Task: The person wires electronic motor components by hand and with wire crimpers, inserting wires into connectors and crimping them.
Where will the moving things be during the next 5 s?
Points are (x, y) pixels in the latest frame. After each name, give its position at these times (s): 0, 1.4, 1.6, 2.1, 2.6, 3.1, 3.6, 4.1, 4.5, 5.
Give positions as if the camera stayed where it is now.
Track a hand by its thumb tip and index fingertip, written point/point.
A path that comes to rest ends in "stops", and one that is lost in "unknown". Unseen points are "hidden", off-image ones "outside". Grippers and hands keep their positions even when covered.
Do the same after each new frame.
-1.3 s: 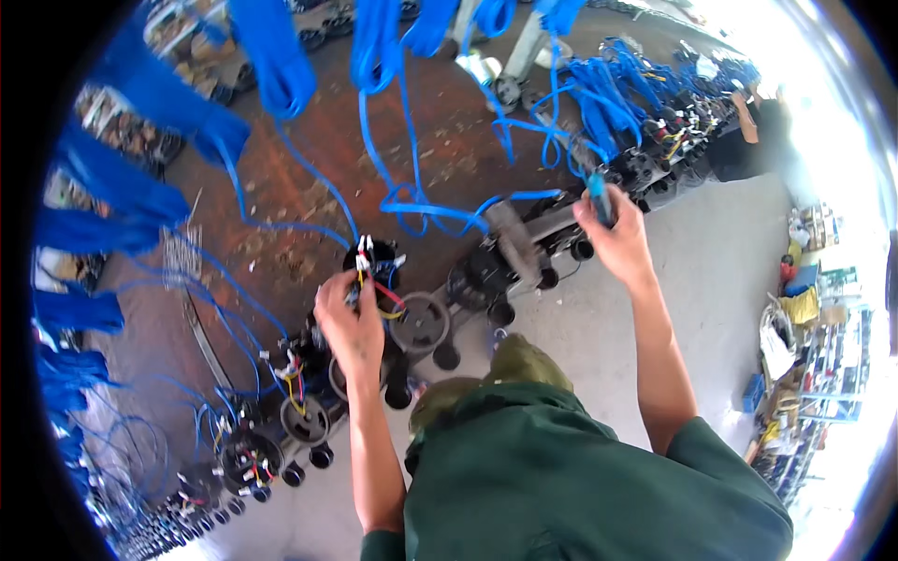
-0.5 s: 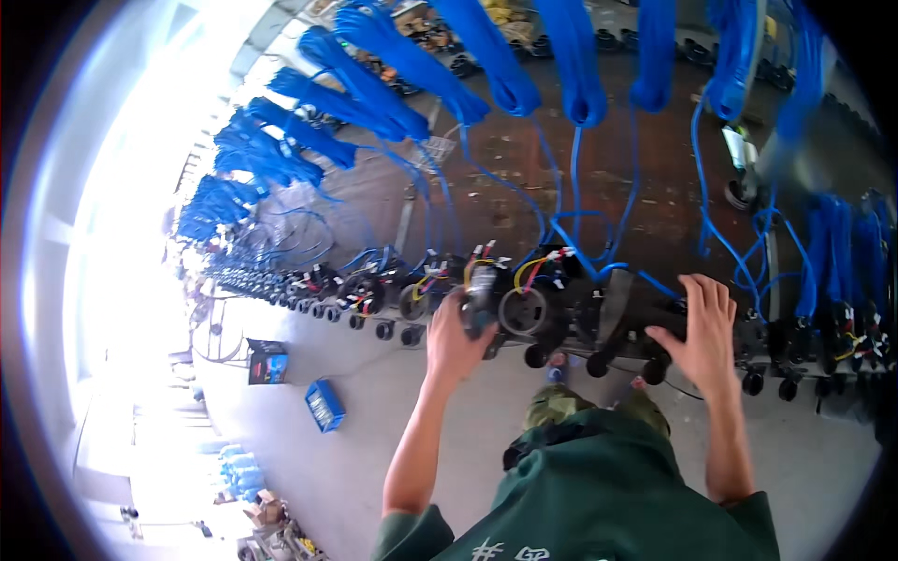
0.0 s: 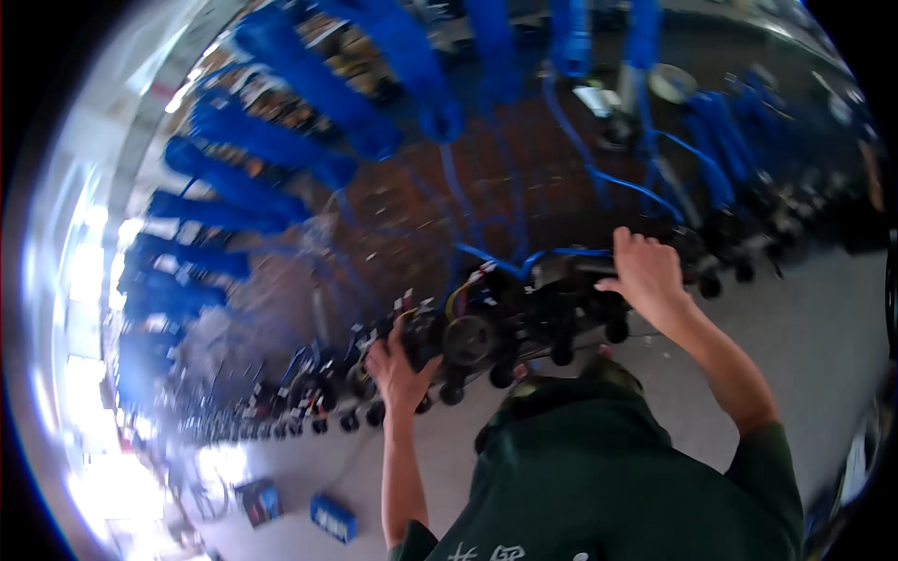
hammer with dark handle: (586, 266) (603, 404) (604, 398) (611, 390) (615, 389) (625, 376) (631, 406) (665, 387) stops
black motor cap with blue cord: hidden (554, 307) (553, 307) (553, 308) (534, 301) (515, 274) stops
left hand: (435, 360)/(394, 325) (572, 330)/(539, 297) (572, 330)/(545, 298) (566, 331)/(545, 302) (562, 343)/(538, 309) (561, 334)/(533, 302) (548, 338)/(520, 305) (621, 363)/(613, 331) (537, 307)/(501, 294) (421, 388)/(385, 343)
right hand: (603, 288)/(627, 247) (605, 372)/(594, 392) (603, 361)/(594, 384) (603, 354)/(598, 377) (604, 364)/(599, 391) (615, 340)/(606, 373) (629, 374)/(620, 396) (664, 356)/(657, 377) stops

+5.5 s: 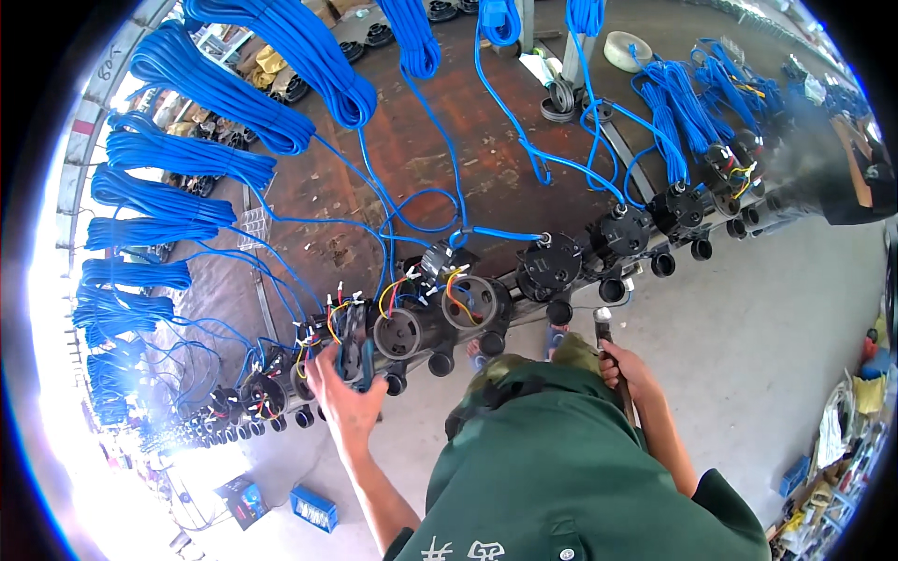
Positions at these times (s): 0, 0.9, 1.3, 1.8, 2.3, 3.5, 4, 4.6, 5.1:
teal-handled wire crimper: (354, 344) (391, 319) stops
hammer with dark handle: (615, 365) (614, 356) (613, 361) (619, 357) (649, 348) (661, 322) (664, 326) (681, 347) (699, 300)
black motor cap with blue cord: (551, 261) (544, 262) (543, 264) (543, 253) (529, 249) (538, 246) stops
black motor cap with blue cord: (624, 230) (624, 230) (624, 230) (624, 230) (624, 230) (622, 235) (615, 238) (561, 228) (561, 228)
black motor cap with blue cord: (681, 208) (681, 208) (681, 208) (681, 208) (681, 208) (681, 208) (681, 208) (681, 208) (699, 200)
left hand: (371, 377)/(334, 348) (563, 286)/(512, 262) (557, 289)/(519, 261) (565, 287)/(524, 260) (552, 300)/(513, 289) (616, 270)/(592, 240) (612, 267)/(590, 239) (609, 290)/(581, 270) (661, 234)/(620, 212)
right hand: (603, 340)/(603, 355) (604, 332)/(602, 351) (600, 333)/(599, 353) (605, 326)/(603, 347) (642, 325)/(635, 345) (654, 296)/(651, 315) (657, 291)/(654, 313) (677, 318)/(669, 338) (689, 276)/(689, 294)

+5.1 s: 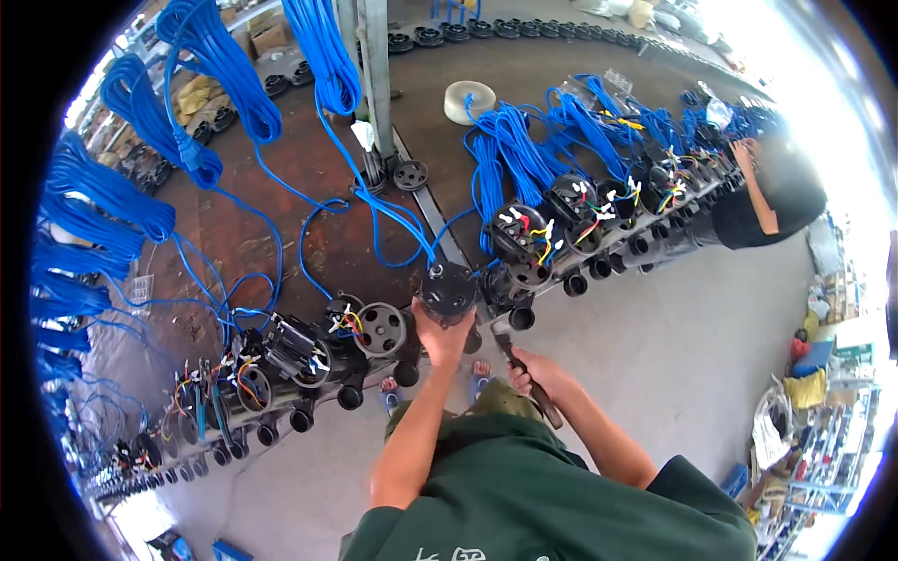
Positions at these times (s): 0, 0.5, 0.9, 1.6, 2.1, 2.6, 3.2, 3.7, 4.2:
hammer with dark handle: (525, 373) (541, 375) (554, 342) (466, 313) (449, 318) hidden hidden hidden hidden
black motor cap with blue cord: (448, 289) (460, 292) (447, 262) (447, 262) hidden hidden hidden hidden hidden
black motor cap with blue cord: hidden hidden hidden hidden hidden hidden hidden (663, 165) (700, 148)
left hand: (471, 307)/(421, 289) (462, 317)/(424, 296) (468, 314)/(430, 289) (445, 363)/(452, 362) (440, 364)/(443, 359) (653, 331)/(644, 324) (718, 180)/(712, 181) (669, 160)/(664, 160) (700, 149)/(692, 135)
right hand: (514, 348)/(512, 367) (516, 340)/(519, 362) (537, 307)/(533, 338) (454, 324)/(477, 329) (455, 329)/(468, 335) (644, 341)/(639, 346) (682, 396)/(682, 401) (707, 355)/(706, 361) (724, 168)/(726, 164)

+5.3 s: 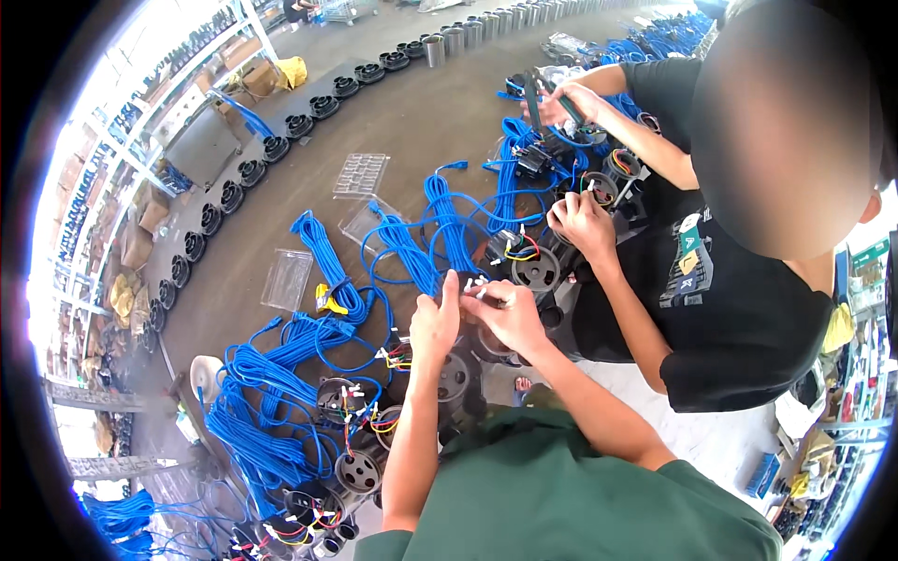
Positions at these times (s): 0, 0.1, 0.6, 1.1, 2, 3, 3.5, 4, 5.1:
black motor cap with blue cord: (463, 292) (462, 291) (446, 306) (440, 317) (440, 317) (440, 317) hidden hidden hidden
small white wire connector: hidden hidden (454, 304) (439, 327) (436, 325) (456, 323) hidden hidden hidden
left hand: (450, 275)/(437, 307) (448, 275)/(436, 305) (442, 312)/(425, 299) (436, 332)/(435, 324) (428, 327)/(439, 326) (454, 332)/(445, 328) (451, 309)/(443, 303) (424, 545)/(421, 543) outside
right hand: (463, 305)/(467, 299) (466, 306)/(467, 302) (459, 316)/(463, 311) (450, 340)/(450, 333) (445, 335)/(458, 328) (464, 333)/(477, 326) (495, 272)/(497, 258) (396, 500)/(396, 495) outside

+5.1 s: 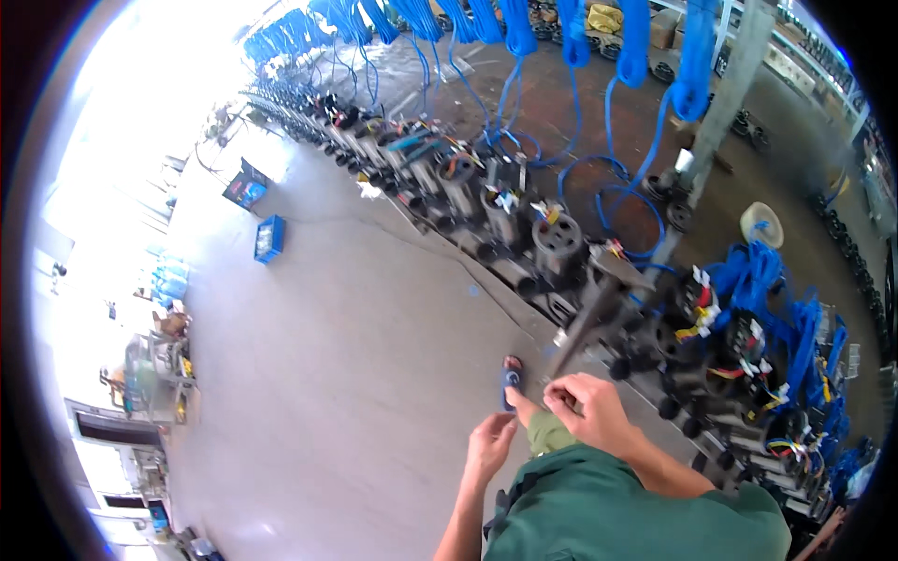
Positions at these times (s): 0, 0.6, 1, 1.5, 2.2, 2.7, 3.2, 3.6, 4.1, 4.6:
black motor cap with blue cord: hidden (466, 140) (466, 140) (493, 148) (496, 154) (476, 133) (479, 137) (474, 142) (451, 129) (462, 140)
small white wire connector: hidden hidden hidden hidden hidden hidden hidden hidden (479, 139) (461, 145)
left hand: (513, 425)/(512, 418) (408, 234)/(413, 234) (432, 146)/(433, 132) (493, 147)/(509, 145) (492, 149)/(513, 151) (464, 133)/(492, 125) (471, 137)/(495, 132) (468, 145)/(490, 144) (455, 138)/(464, 116) (454, 150)/(461, 144)
right hand: (550, 401)/(552, 394) (468, 258)/(480, 255) (430, 221)/(444, 219) (448, 189)/(462, 189) (465, 172)/(475, 166) (468, 163)/(473, 161) (470, 147)/(476, 140) (456, 142)/(465, 139) (468, 141)/(473, 145) (461, 152)/(465, 139)

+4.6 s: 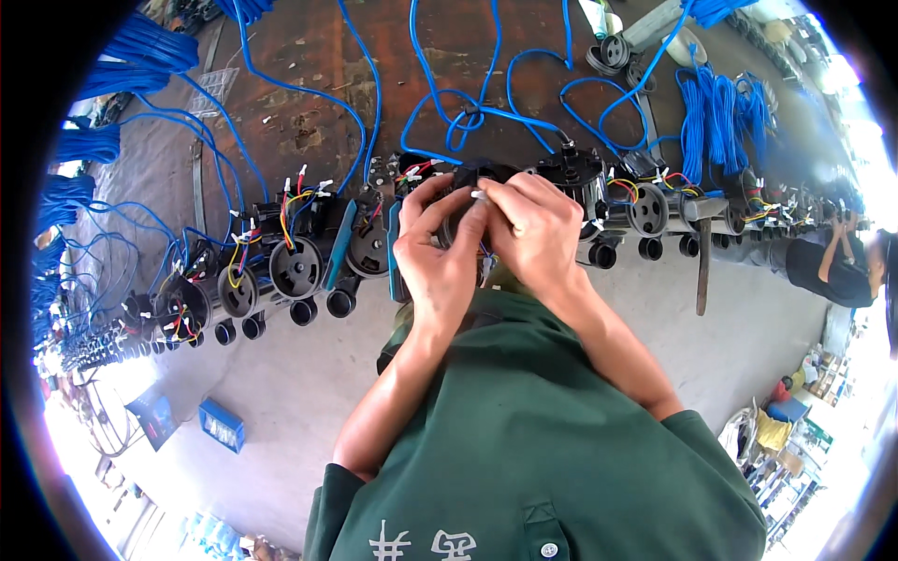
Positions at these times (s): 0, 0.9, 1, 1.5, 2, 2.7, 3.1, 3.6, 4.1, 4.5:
teal-handled wire crimper: (369, 231) (369, 231) (369, 231) (369, 231) (372, 215) (530, 169) (618, 198) (508, 191) stops
small white wire connector: (478, 194) (468, 233) (476, 231) (516, 200) (488, 202) (495, 191) (499, 185) hidden hidden hidden
left hand: (480, 211)/(467, 191) (461, 239)/(464, 238) (467, 243)/(461, 229) (504, 216)/(509, 191) (497, 201)/(500, 184) (497, 201)/(501, 197) (504, 191)/(514, 180) (495, 203)/(509, 208) (504, 200)/(509, 218) (508, 200)/(507, 221)
right hand: (486, 204)/(484, 183) (483, 229)/(472, 214) (489, 226)/(478, 211) (506, 209)/(511, 198) (389, 257)/(388, 233) (501, 325)/(482, 223) (586, 248)/(599, 206) (547, 235)/(563, 184) (554, 246)/(550, 196) (542, 242)/(546, 196)

